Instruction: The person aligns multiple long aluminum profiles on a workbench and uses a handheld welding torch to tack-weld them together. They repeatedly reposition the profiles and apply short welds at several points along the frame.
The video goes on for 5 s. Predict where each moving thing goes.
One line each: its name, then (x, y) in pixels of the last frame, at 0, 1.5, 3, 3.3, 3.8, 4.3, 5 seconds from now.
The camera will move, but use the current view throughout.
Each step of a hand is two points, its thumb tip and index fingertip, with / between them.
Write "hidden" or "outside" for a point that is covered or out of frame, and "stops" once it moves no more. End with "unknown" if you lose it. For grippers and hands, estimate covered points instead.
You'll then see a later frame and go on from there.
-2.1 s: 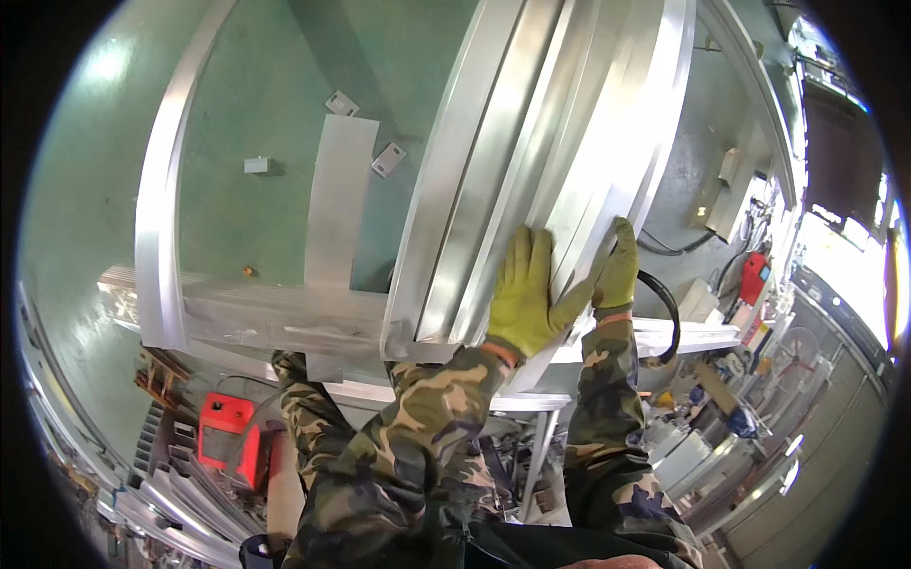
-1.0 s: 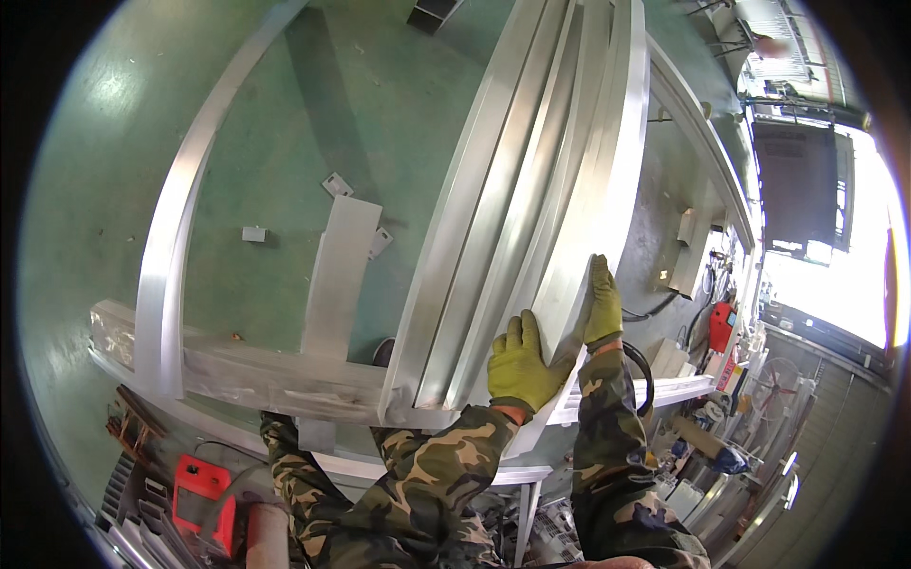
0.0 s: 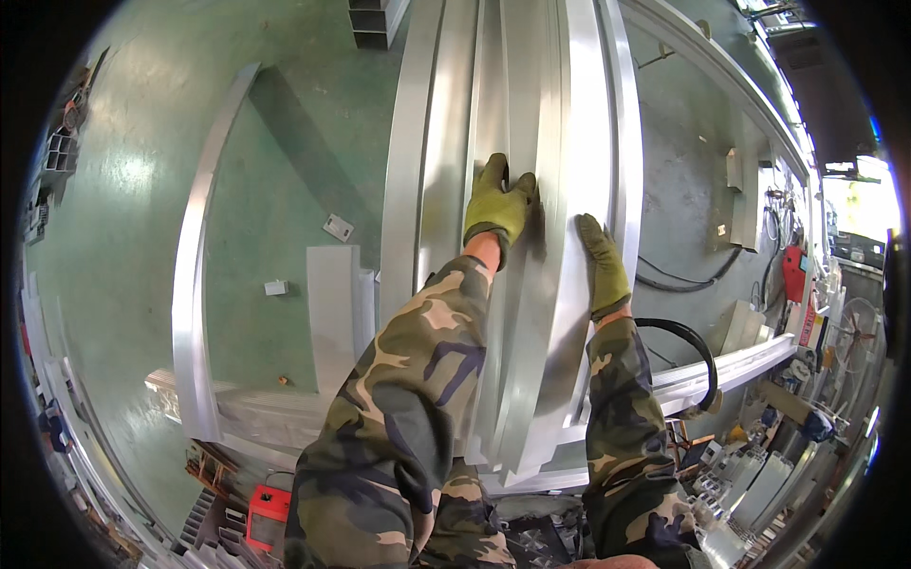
long aluminum profile: (192, 242) (192, 242) (195, 285) (200, 302) (200, 366) (170, 356) (617, 429)
left hand: (530, 179)/(496, 160) (588, 314)/(534, 249) (243, 394)/(206, 367) (280, 450)/(243, 424) (302, 527)/(273, 497) outside/(308, 538) outside/(480, 538)
right hand: (586, 225)/(581, 213) (606, 254)/(576, 243) (285, 398)/(297, 367) (231, 373)/(247, 376) (263, 432)/(284, 419) (278, 519)/(297, 470) outside/(560, 498)

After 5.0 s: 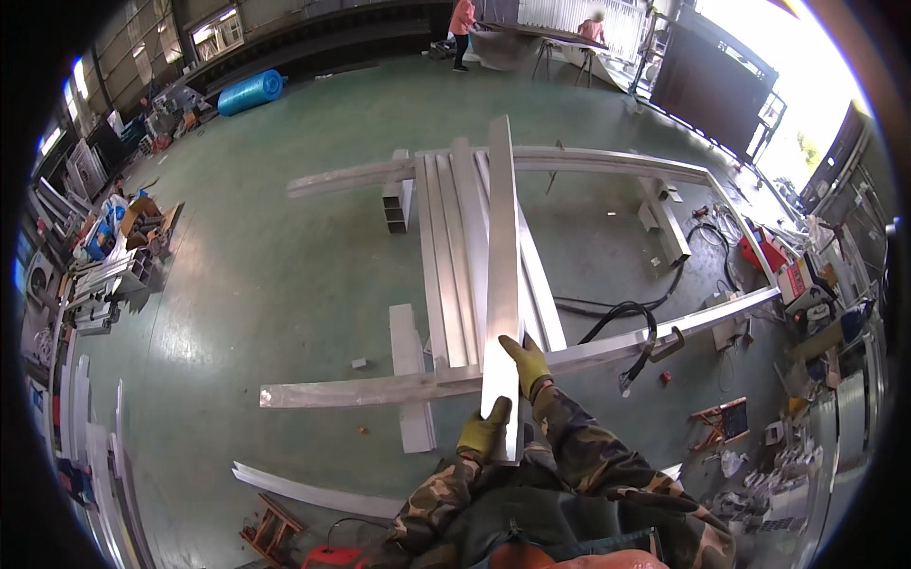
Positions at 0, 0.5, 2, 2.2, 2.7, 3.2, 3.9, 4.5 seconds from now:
long aluminum profile: (503, 277) (536, 241) (508, 242) (507, 244) (505, 245) (527, 213) (562, 188) (554, 197)
left hand: (510, 404)/(494, 416) (550, 320)/(526, 342) (515, 355)/(501, 366) (536, 363)/(498, 363) (528, 367)/(500, 362) (568, 311)/(540, 322) (570, 252)/(590, 261) (563, 294)/(563, 306)
right hand: (501, 335)/(508, 330) (634, 416)/(630, 416) (674, 392)/(674, 396) (676, 382)/(674, 380) (670, 370)/(669, 373) (640, 364)/(636, 359) (586, 256)/(568, 272) (567, 272)/(568, 272)

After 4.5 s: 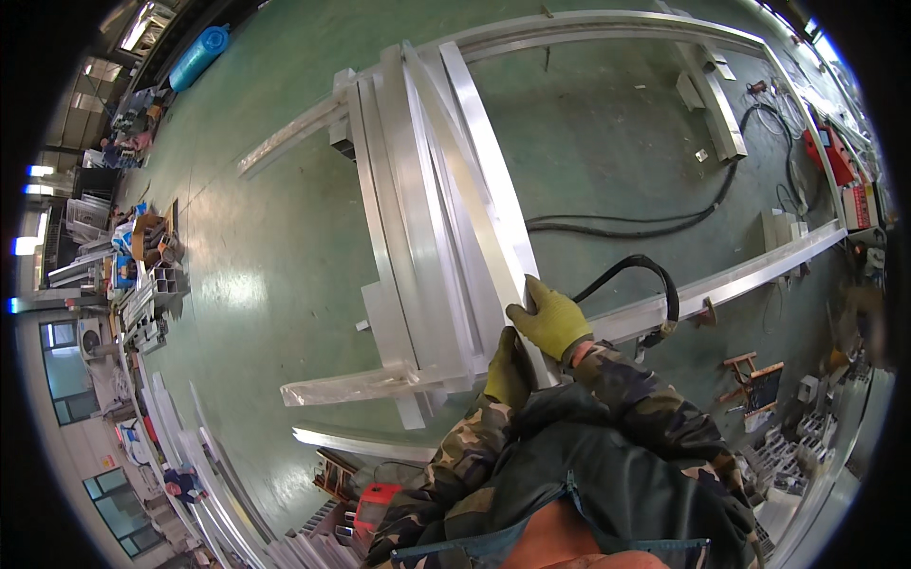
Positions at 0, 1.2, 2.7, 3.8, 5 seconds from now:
long aluminum profile: (470, 206) (528, 186) (533, 180) (556, 249) (557, 263)
left hand: (512, 330)/(523, 326) (584, 322)/(568, 329) (577, 316)/(561, 319) (568, 303)/(553, 308) (562, 298)/(544, 300)
right hand: (512, 308)/(528, 285) (571, 267)/(570, 269) (567, 265)/(568, 265) (569, 299)/(571, 302) (570, 308)/(573, 310)

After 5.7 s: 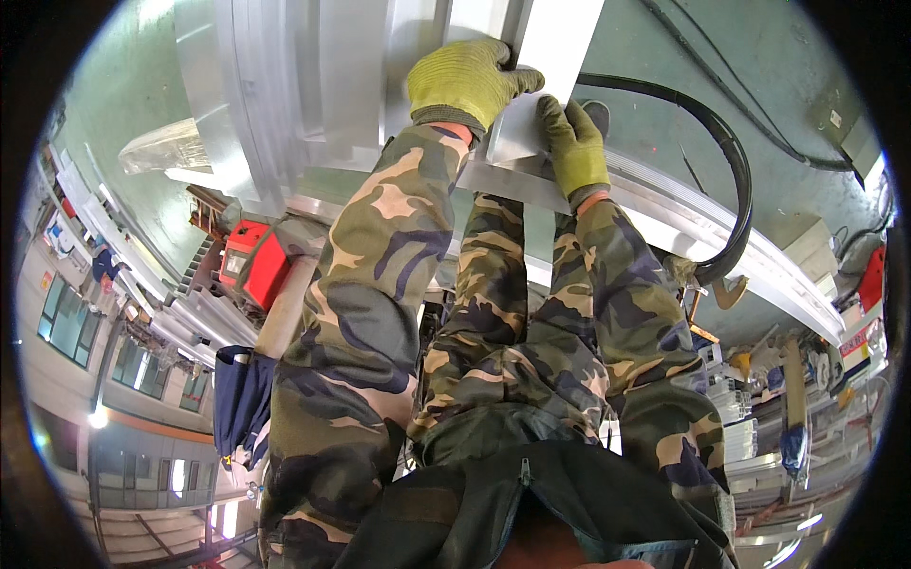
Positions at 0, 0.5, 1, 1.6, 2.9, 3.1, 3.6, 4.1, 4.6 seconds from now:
long aluminum profile: (555, 50) (558, 40) (549, 32) (543, 48) (550, 22) (551, 18) (543, 21) (538, 28) (526, 29)
handheld welding torch: hidden hidden hidden (669, 269) (599, 317) (655, 313) (686, 161) (625, 168) (587, 157)
right hand: (545, 103)/(541, 103) (547, 100)/(552, 102) (538, 103)/(542, 92) (621, 276)/(619, 252) (639, 318)/(624, 274) (681, 320)/(686, 256) (705, 200)/(686, 137) (646, 206)/(622, 162) (608, 200)/(590, 163)

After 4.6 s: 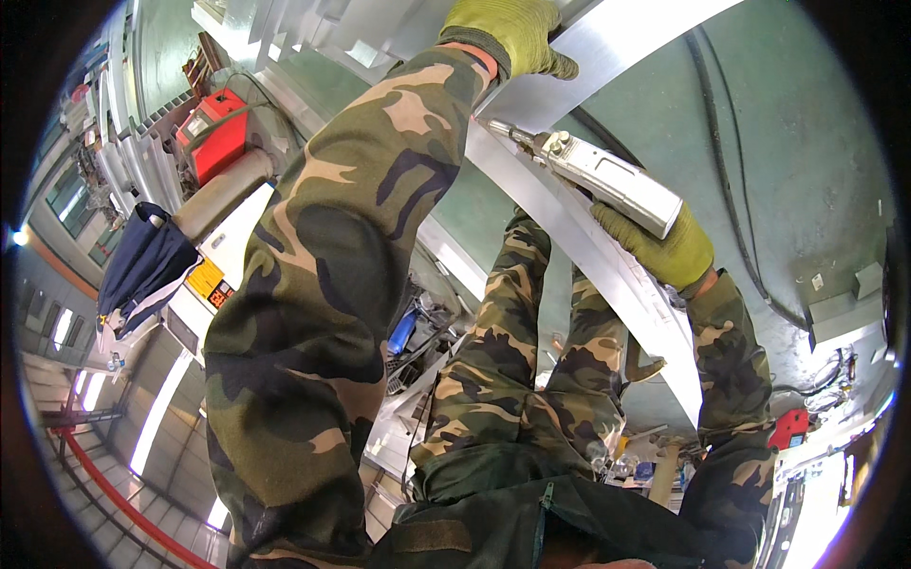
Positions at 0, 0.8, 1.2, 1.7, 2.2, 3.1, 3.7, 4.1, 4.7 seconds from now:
long aluminum profile: (619, 36) hidden hidden hidden hidden (595, 45) hidden hidden hidden
handheld welding torch: (601, 174) (594, 171) (607, 179) (613, 185) (615, 190) (631, 274) (598, 317) (583, 307) (647, 315)
right hand: (600, 222)/(599, 180) (592, 214)/(593, 171) (605, 219)/(605, 176) (607, 225)/(610, 182) (611, 232)/(613, 188) (636, 296)/(644, 251) (597, 340)/(615, 292) (573, 332)/(603, 285) (615, 349)/(670, 300)

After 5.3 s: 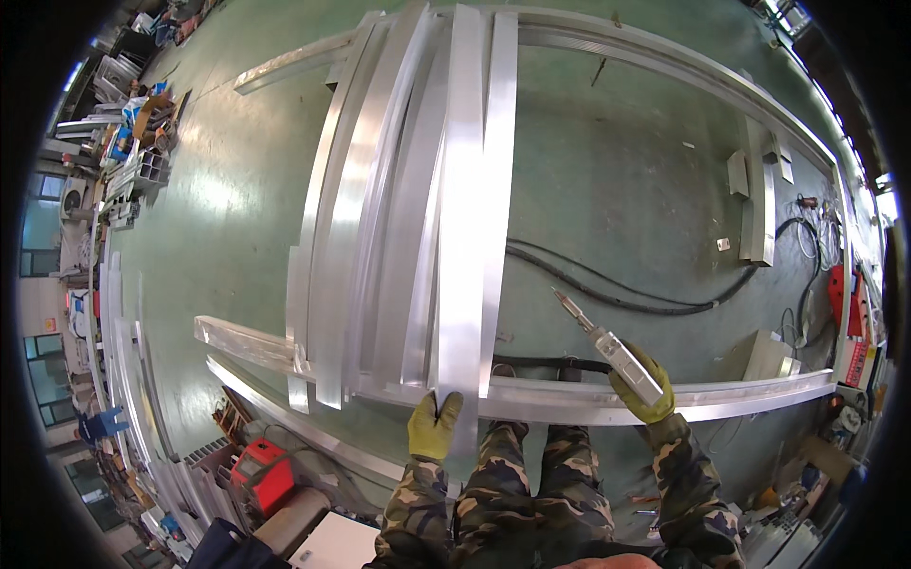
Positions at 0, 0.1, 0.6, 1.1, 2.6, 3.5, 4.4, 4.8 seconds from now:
long aluminum profile: (463, 220) (472, 228) (484, 239) (468, 279) (529, 241) (548, 209) (534, 255) (515, 294)
handheld welding torch: (622, 358) (624, 365) (733, 385) (695, 463) (698, 448) (690, 437) (700, 405) (633, 388)
left hand: (456, 396)/(445, 396) (465, 403)/(455, 399) (466, 401)/(489, 405) (466, 403)/(528, 395) (519, 394)/(503, 386) (542, 338)/(513, 330) (518, 361)/(500, 353) (505, 369)/(488, 363)
right hand: (612, 379)/(620, 346) (614, 383)/(623, 350) (701, 417)/(710, 394) (665, 486)/(694, 449) (667, 474)/(688, 445) (660, 460)/(679, 434) (669, 430)/(670, 418) (626, 402)/(623, 387)

